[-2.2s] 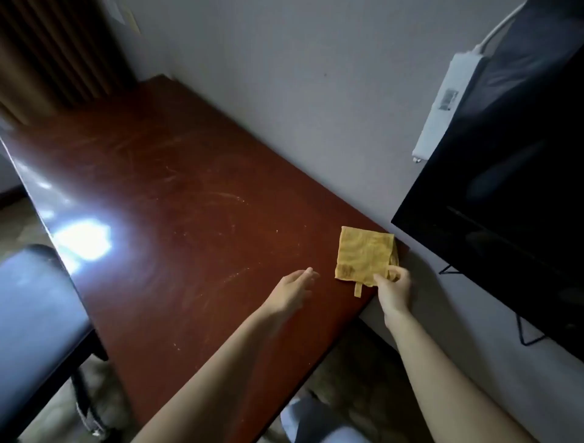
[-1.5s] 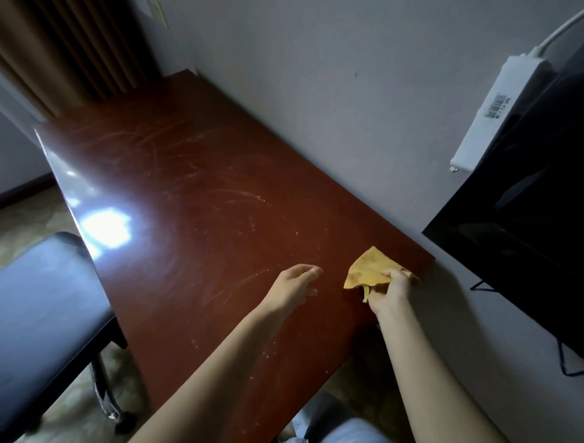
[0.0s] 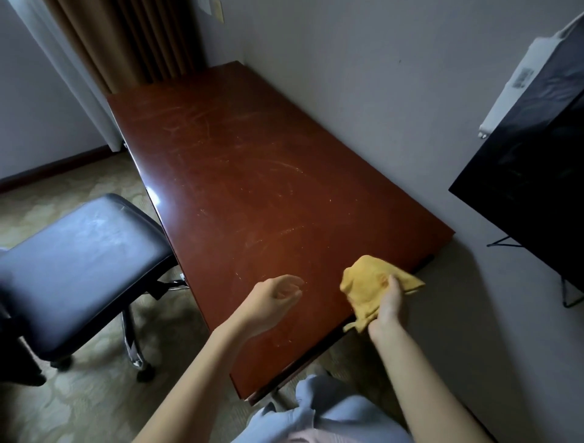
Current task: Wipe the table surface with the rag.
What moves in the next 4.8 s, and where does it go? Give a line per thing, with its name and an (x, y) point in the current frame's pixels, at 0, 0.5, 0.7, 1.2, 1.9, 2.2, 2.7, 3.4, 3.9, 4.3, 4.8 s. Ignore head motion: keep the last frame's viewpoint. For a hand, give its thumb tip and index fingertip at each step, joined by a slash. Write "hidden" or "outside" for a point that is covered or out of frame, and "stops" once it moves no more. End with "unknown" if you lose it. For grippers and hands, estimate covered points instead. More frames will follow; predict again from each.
yellow rag: (372, 285) (366, 251) (345, 277) (413, 230) (352, 266) (407, 246) (406, 229) (354, 295) (328, 274) (305, 323) (350, 269)
left hand: (300, 289)/(306, 280) (263, 330)/(216, 298) (279, 332)/(212, 313) (288, 313)/(215, 310) (290, 314)/(214, 310) (288, 314)/(214, 310) (280, 348)/(218, 308) (270, 374)/(224, 309) (260, 381)/(224, 312) stops
right hand: (387, 273)/(373, 280) (353, 262)/(353, 246) (333, 306)/(325, 273) (409, 249)/(407, 225) (353, 286)/(344, 268) (408, 271)/(400, 247) (390, 239)/(391, 221) (355, 321)/(346, 302) (309, 289)/(313, 262) (309, 347)/(284, 320) (351, 282)/(341, 264)

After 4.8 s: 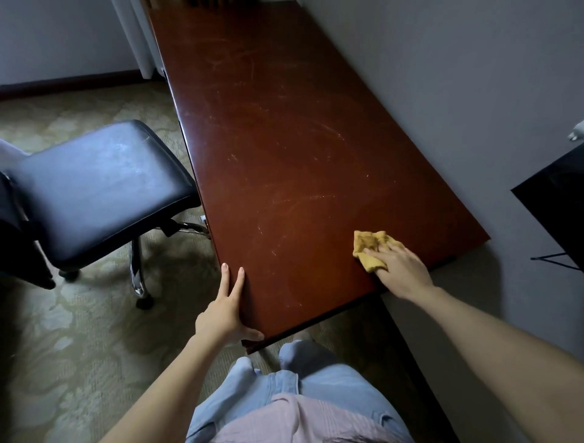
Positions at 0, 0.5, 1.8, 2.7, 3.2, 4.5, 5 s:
yellow rag: (374, 249) (316, 249) (281, 261) (280, 230) (250, 301) (321, 232) (414, 243)
left hand: (262, 336)/(241, 263) (261, 336)/(239, 263) (258, 337)/(226, 261) (232, 338)/(202, 281) (209, 309)/(207, 273) (285, 264)/(256, 243) (359, 266)/(339, 220)
right hand: (373, 262)/(365, 243) (295, 268)/(294, 244) (274, 285)/(256, 256) (273, 252)/(257, 229) (249, 331)/(223, 309) (315, 256)/(295, 230) (406, 259)/(398, 244)

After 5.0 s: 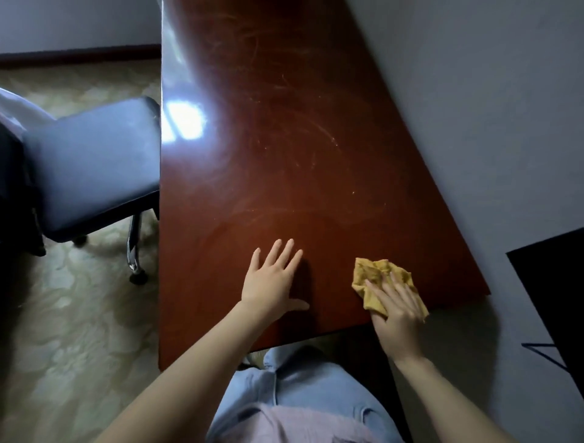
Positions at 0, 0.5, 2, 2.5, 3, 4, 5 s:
yellow rag: (386, 285) (398, 210) (356, 244) (386, 309) (467, 272) (330, 221) (356, 209)
left hand: (310, 301)/(301, 243) (291, 306)/(305, 247) (295, 299)/(307, 249) (299, 297)/(307, 249) (300, 285)/(306, 249) (290, 271)/(305, 246) (229, 317)/(178, 253)
right hand: (371, 302)/(367, 283) (377, 215)/(380, 196) (334, 262)/(330, 230) (370, 326)/(365, 311) (442, 278)/(454, 262) (303, 228)/(306, 207) (330, 210)/(340, 193)

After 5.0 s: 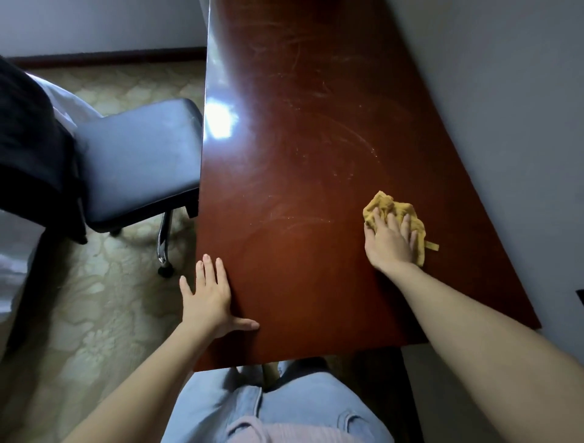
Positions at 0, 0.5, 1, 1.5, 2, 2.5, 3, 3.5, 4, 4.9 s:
yellow rag: (394, 225) (310, 250) (332, 280) (318, 210) (262, 251) (253, 291) (228, 217) (217, 290) (226, 376) (204, 289)
left hand: (260, 325)/(214, 256) (259, 326)/(214, 255) (237, 329)/(217, 254) (234, 328)/(217, 253) (217, 326)/(210, 256) (206, 331)/(201, 256) (178, 321)/(177, 257) (183, 316)/(185, 265) (211, 363)/(241, 322) (192, 261)/(209, 253)
right hand: (367, 224)/(378, 206) (288, 273)/(283, 241) (323, 310)/(311, 288) (297, 221)/(301, 197) (244, 275)/(234, 248) (260, 311)/(242, 308) (224, 236)/(208, 221) (199, 309)/(188, 289) (219, 380)/(214, 383) (229, 285)/(225, 274)

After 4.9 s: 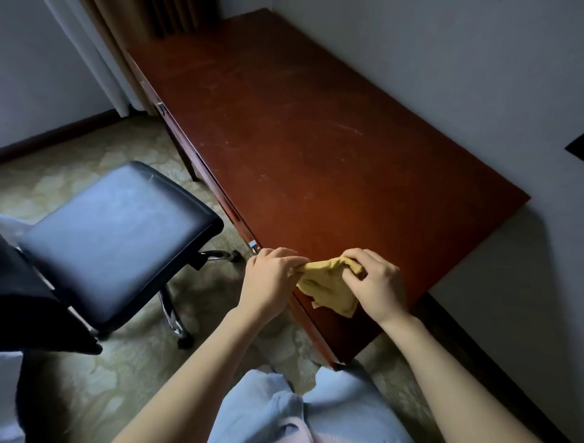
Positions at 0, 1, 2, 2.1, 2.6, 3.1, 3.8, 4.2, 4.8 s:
yellow rag: (328, 282) (354, 231) (289, 203) (284, 209) (316, 226) (303, 169) (301, 232) (349, 200) (314, 155)
left hand: (305, 266)/(311, 254) (278, 256)/(259, 218) (244, 220)/(254, 187) (241, 219)/(254, 188) (241, 219)/(256, 190) (236, 224)/(234, 190) (263, 224)/(268, 187) (262, 219)/(272, 189) (260, 214)/(273, 188)
right hand: (346, 268)/(342, 259) (335, 235)/(337, 219) (274, 212)/(272, 196) (268, 224)/(265, 206) (303, 241)/(300, 220) (289, 172)/(286, 159) (299, 256)/(284, 242) (342, 211)/(333, 194) (298, 163)/(295, 149)

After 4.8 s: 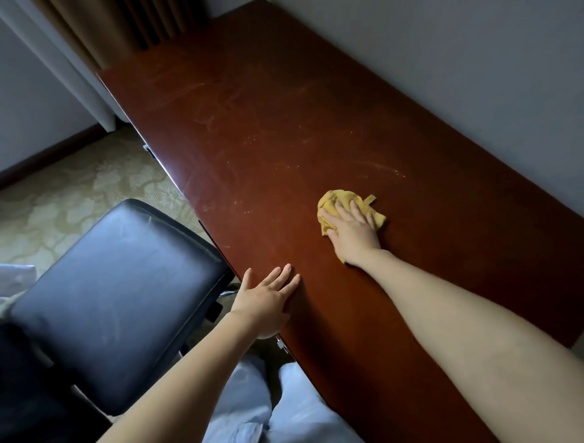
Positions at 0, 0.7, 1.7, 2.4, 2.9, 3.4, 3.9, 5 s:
yellow rag: (347, 215) (412, 317) (433, 198) (504, 269) (546, 212) (439, 177) (531, 256) (446, 207)
left hand: (289, 310)/(301, 269) (349, 289)/(353, 250) (385, 267)/(382, 236) (416, 258)/(418, 211) (422, 257)/(426, 213) (418, 254)/(425, 213) (417, 251)/(426, 213) (400, 234)/(406, 206)
right hand: (328, 226)/(322, 205) (395, 338)/(388, 311) (416, 210)/(407, 192) (489, 283)/(478, 258) (521, 210)/(522, 191) (426, 190)/(415, 171) (511, 272)/(503, 246) (432, 220)/(421, 195)

